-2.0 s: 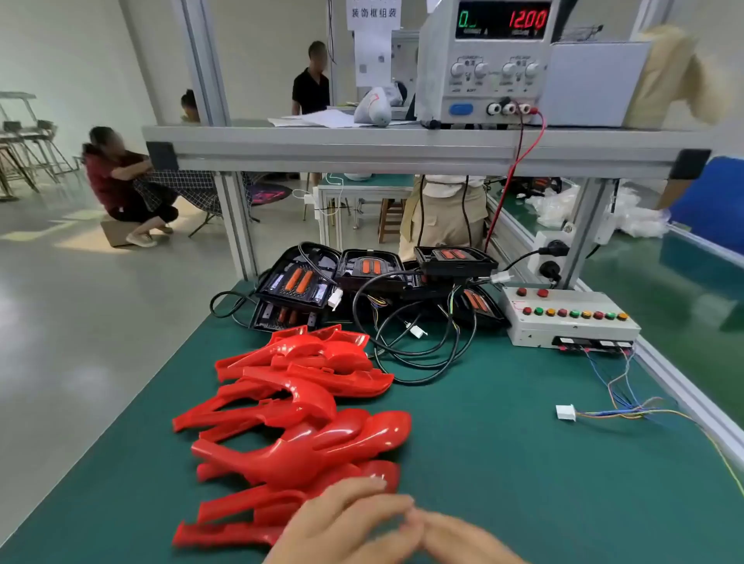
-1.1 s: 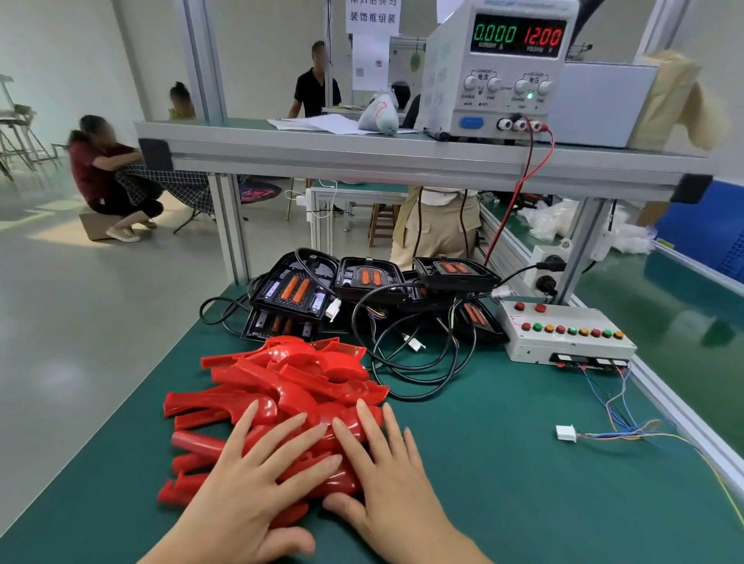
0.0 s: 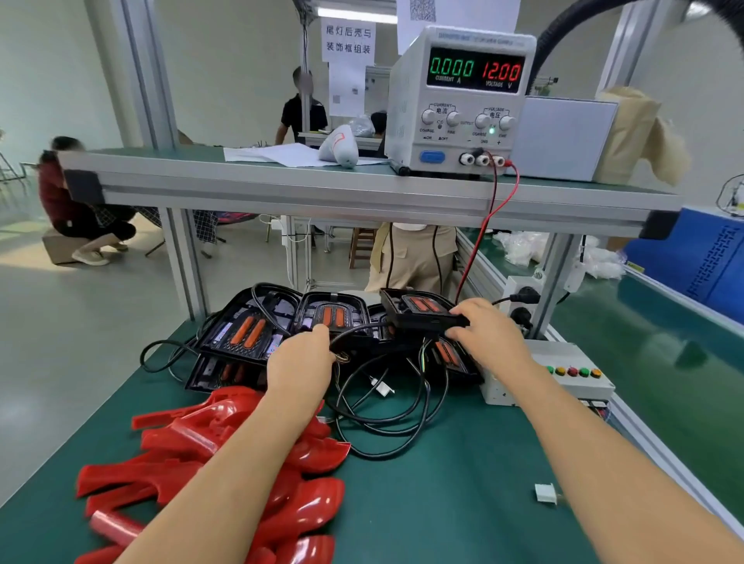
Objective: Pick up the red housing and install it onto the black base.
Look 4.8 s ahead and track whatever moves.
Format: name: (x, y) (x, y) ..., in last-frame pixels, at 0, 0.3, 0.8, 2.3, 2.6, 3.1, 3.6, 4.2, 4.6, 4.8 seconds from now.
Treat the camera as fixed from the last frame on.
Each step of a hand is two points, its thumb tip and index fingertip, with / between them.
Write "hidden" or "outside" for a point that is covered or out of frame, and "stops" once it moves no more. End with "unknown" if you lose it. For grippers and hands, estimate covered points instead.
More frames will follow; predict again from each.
black taillight base with cable: (423, 312) (438, 322) (487, 429) (463, 525) (455, 522) (446, 533) (430, 539) (430, 548) stops
red plastic housing: hidden hidden hidden hidden (232, 406) (215, 407) (237, 390) (450, 467) (454, 490) (455, 490)
left hand: (334, 346)/(319, 340) (337, 330)/(332, 331) (346, 337)/(347, 351) (406, 440)/(414, 426) (210, 381)/(237, 377) (221, 412)/(233, 396) (227, 401)/(235, 385) (441, 463)/(444, 443) (441, 475)/(439, 454) (440, 473)/(436, 454)
right hand: (447, 325)/(450, 309) (456, 339)/(465, 330) (494, 472)/(508, 467) (512, 469)/(491, 483) (503, 475)/(483, 478) (505, 495)/(479, 503) (493, 504)/(463, 509) (501, 499)/(460, 509) (502, 495)/(459, 510) (500, 492)/(458, 507)

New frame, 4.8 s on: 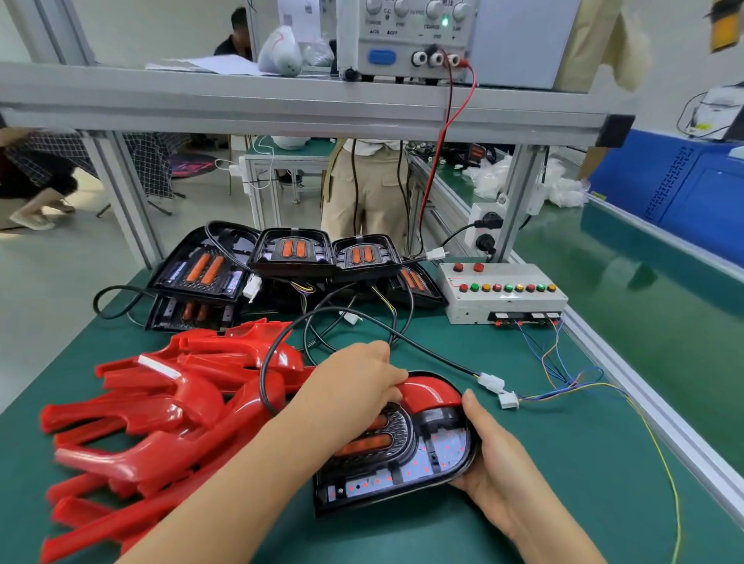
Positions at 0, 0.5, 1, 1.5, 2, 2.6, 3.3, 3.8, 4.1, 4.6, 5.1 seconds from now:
black taillight base with cable: (395, 444) (391, 441) (393, 444) (396, 445) (398, 431) (396, 427) (398, 426) (384, 414) (385, 416) (390, 416) (404, 396)
red plastic housing: (416, 392) (412, 390) (410, 392) (412, 391) (406, 383) (393, 386) (396, 385) (386, 381) (385, 381) (390, 380) (408, 359)
red plastic housing: hidden hidden hidden hidden hidden hidden (185, 375) (422, 429) (423, 432) (424, 436) (420, 422)
pile of red plastic housings: (165, 421) (165, 421) (165, 421) (165, 421) (165, 421) (172, 464) (164, 436) stops
left hand: (402, 379)/(400, 366) (399, 379)/(405, 369) (404, 358)/(379, 379) (376, 367)/(408, 336) (397, 335)/(374, 359) (269, 431)/(237, 411) (224, 358)/(213, 354) (413, 422)/(407, 401) (418, 431)/(409, 404) (408, 451)/(404, 434) (365, 404)/(356, 371)
right hand: (458, 390)/(420, 407) (445, 391)/(424, 400) (446, 392)/(427, 402) (448, 383)/(429, 394) (441, 403)/(420, 396) (444, 400)/(423, 402) (470, 392)/(429, 406) (464, 394)/(408, 410) (463, 393)/(407, 409) (443, 405)/(421, 393) (459, 385)/(435, 384)

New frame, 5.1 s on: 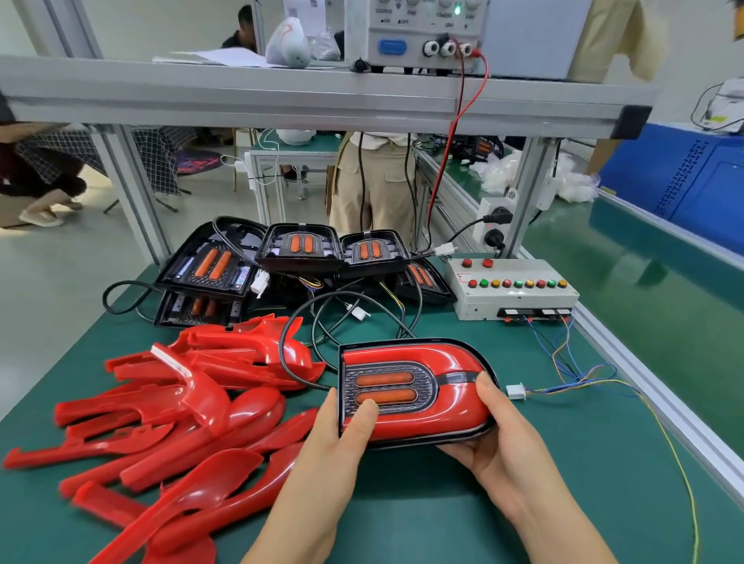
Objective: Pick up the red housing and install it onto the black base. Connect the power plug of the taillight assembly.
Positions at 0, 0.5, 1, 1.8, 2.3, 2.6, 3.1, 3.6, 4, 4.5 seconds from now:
black taillight base with cable: (414, 392) (419, 396) (416, 397) (418, 404) (423, 445) (430, 451) (427, 448) (427, 441) stops
red plastic housing: (418, 355) (423, 355) (420, 354) (420, 360) (417, 395) (423, 401) stops
red plastic housing: (430, 419) (436, 425) (434, 426) (438, 435) (448, 471) (456, 477) (457, 479) (473, 468) stops
white test connector with wires: (515, 392) (515, 392) (515, 392) (515, 392) (515, 392) (515, 392) (515, 392) (514, 393) (528, 358) (533, 336)
left hand: (376, 400)/(365, 367) (383, 420)/(390, 401) (375, 421)/(382, 402) (375, 425)/(379, 403) (354, 328)/(340, 352) (415, 337)/(439, 329) (453, 325)/(453, 323) (479, 313)/(487, 313) (492, 316)/(486, 326) (497, 321)/(500, 330)
right hand: (470, 381)/(444, 380) (475, 380)/(446, 378) (486, 375)/(447, 377) (484, 374)/(455, 379) (489, 389)/(461, 407) (493, 400)/(483, 426) (492, 407)/(485, 412) (524, 380)/(524, 367) (545, 358)/(533, 358) (544, 344)/(537, 339)

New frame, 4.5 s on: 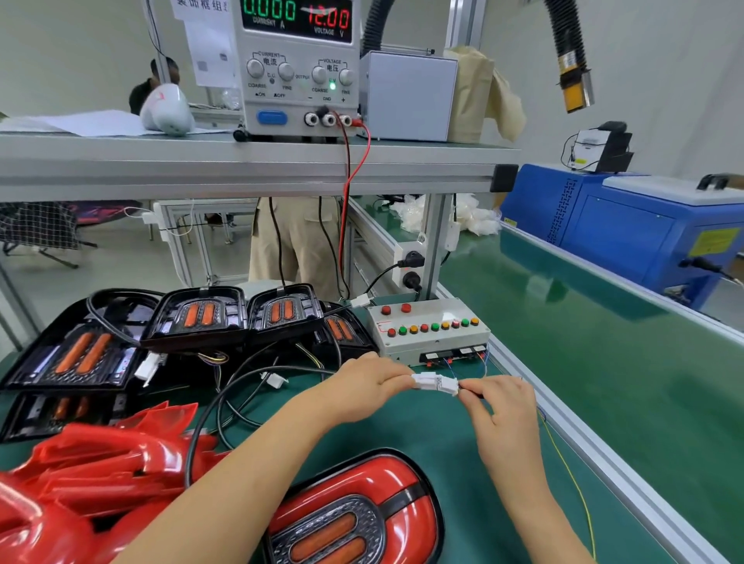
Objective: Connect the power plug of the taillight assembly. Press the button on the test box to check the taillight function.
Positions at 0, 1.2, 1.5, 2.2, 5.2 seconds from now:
black taillight base with cable: (351, 520) (353, 522) (351, 527) (370, 462) hidden
red plastic housing: (351, 479) (351, 479) (349, 482) (340, 431) hidden
red plastic housing: (407, 541) (407, 541) (400, 551) (409, 457) hidden
white test connector with wires: (449, 385) (442, 404) (451, 421) hidden (444, 426)
left hand: (413, 375)/(419, 382) (419, 396)/(412, 379) (358, 450)/(316, 481) (341, 404)/(347, 439) unknown
right hand: (459, 393)/(452, 389) (458, 412)/(454, 411) (466, 414)/(458, 394) (428, 430)/(415, 405) (476, 342)/(465, 316)

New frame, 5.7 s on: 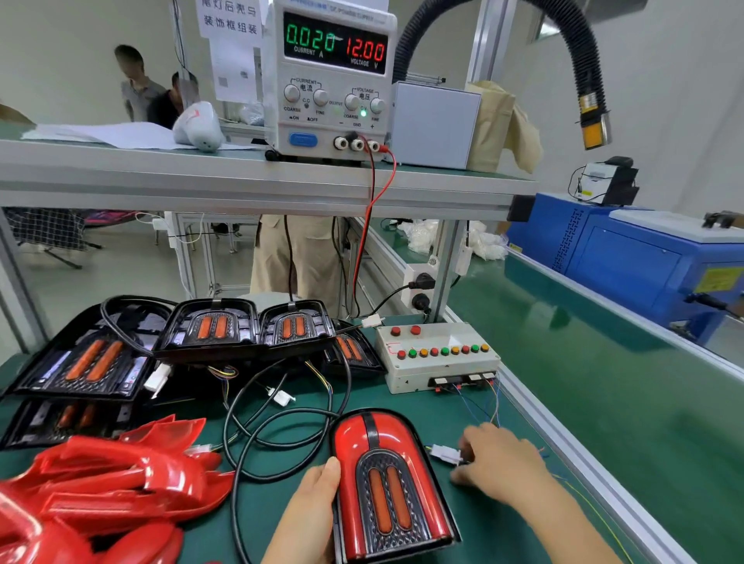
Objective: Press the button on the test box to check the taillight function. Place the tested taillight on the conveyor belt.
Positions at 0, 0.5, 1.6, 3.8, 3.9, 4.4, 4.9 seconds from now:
black taillight base with cable: hidden (393, 515) (391, 519) (446, 450) (483, 424) (615, 351) (623, 328)
red plastic housing: hidden (364, 484) (363, 490) (412, 418) (451, 393) (591, 323) (602, 303)
red plastic housing: hidden (429, 503) (429, 511) (490, 444) (529, 424) (655, 358) (677, 327)
white test connector with wires: (450, 455) (451, 429) (481, 417) hidden hidden hidden hidden
right hand: (447, 472)/(459, 456) (461, 428)/(468, 434) (496, 427)/(488, 429) (484, 449)/(472, 417) (520, 422)/(512, 398) (664, 344)/(647, 347) (665, 320)/(699, 319)

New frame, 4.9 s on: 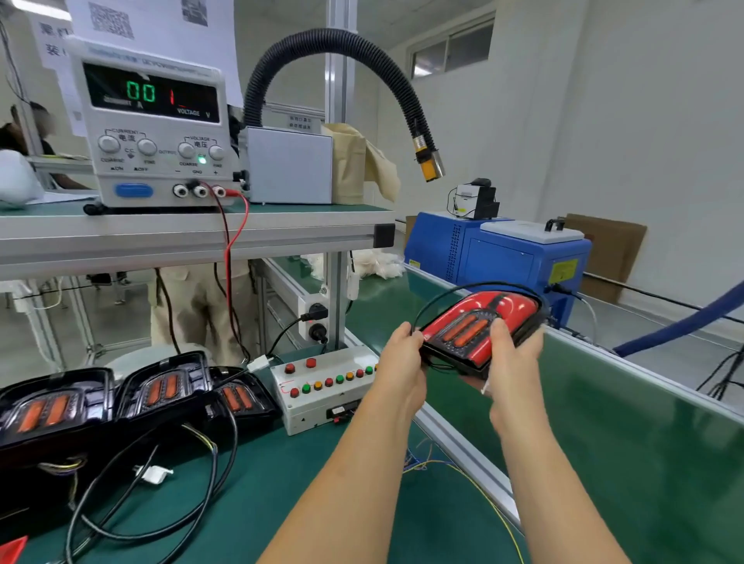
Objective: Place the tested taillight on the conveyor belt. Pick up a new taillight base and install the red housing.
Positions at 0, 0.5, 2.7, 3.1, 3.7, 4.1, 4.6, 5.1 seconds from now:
black taillight base with cable: (479, 329) (481, 261) hidden (490, 455) hidden hidden hidden hidden
red plastic housing: (456, 312) (459, 246) hidden hidden hidden hidden hidden hidden
red plastic housing: (511, 323) (507, 262) hidden hidden hidden hidden hidden hidden
black taillight base with cable: (46, 413) (46, 413) (46, 413) (46, 413) (64, 409) (67, 408) (225, 468) outside
left hand: (423, 340)/(408, 328) (424, 272)/(436, 259) (484, 441)/(483, 426) (195, 481)/(210, 462) outside outside (9, 519)/outside outside/(84, 537)
right hand: (497, 320)/(523, 314) (508, 250)/(511, 253) unknown

